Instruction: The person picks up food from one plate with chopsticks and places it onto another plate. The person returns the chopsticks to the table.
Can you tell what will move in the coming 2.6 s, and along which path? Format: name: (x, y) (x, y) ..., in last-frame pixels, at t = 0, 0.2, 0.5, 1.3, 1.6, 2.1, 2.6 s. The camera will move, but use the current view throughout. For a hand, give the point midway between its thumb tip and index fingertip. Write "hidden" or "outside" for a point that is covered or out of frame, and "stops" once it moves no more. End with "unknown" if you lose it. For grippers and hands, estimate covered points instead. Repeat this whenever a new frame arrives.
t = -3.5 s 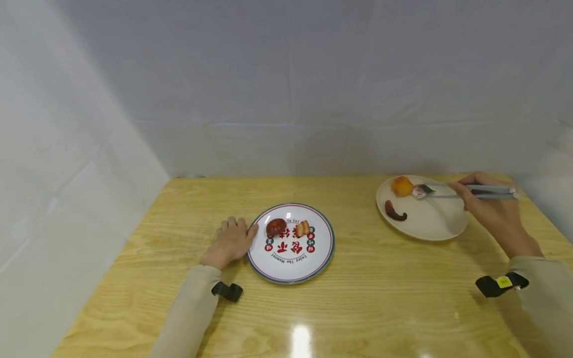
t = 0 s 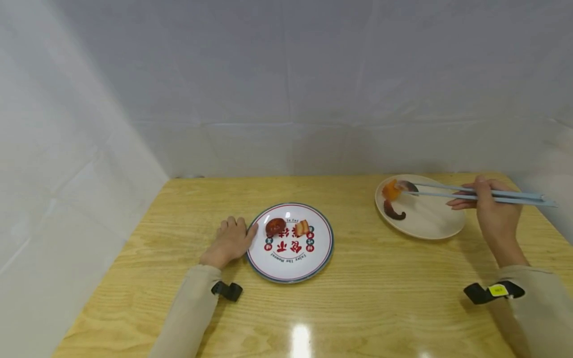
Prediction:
light blue chopsticks: (479, 195) (479, 195) (478, 196) (471, 198) (467, 199) (461, 200) (452, 201)
pink sushi piece with seaweed: (406, 187) (404, 187) (403, 188) (396, 189) (390, 190) (384, 192) (376, 195)
right hand: (454, 180) (453, 180) (452, 181) (445, 184) (440, 185) (434, 187) (425, 188)

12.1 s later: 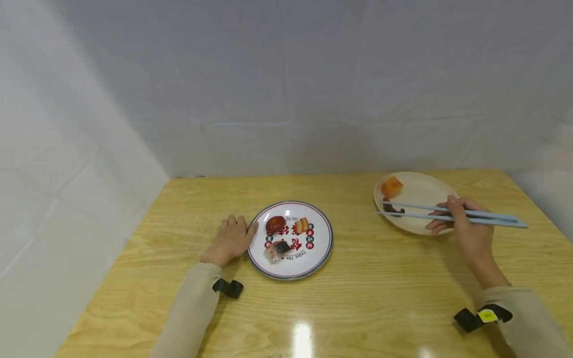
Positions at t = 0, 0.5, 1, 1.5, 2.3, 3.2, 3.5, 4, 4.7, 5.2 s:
light blue chopsticks: (454, 215) (458, 214) (455, 215) (456, 213) (455, 213) (454, 214) (455, 216) (452, 216) (445, 217) (440, 220)
dark red octopus tentacle: (391, 210) (391, 210) (390, 204) (387, 202) (382, 203) (385, 203) (387, 204) (382, 204) (373, 207) (369, 210)

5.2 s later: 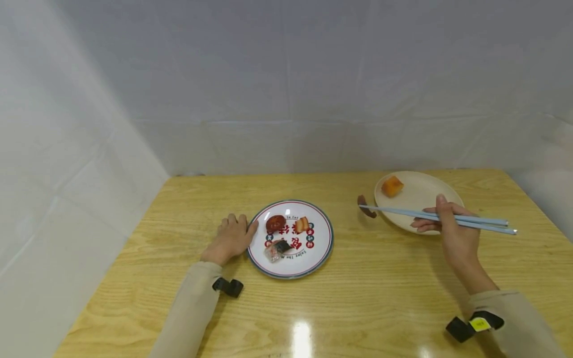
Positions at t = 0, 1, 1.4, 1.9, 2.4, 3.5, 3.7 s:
light blue chopsticks: (439, 218) (429, 220) (430, 218) (427, 220) (422, 221) (373, 233) (366, 235)
dark red octopus tentacle: (364, 208) (356, 213) (356, 213) (353, 216) (348, 216) (310, 240) (306, 243)
right hand: (418, 204) (410, 208) (411, 207) (407, 209) (403, 208) (355, 220) (349, 224)

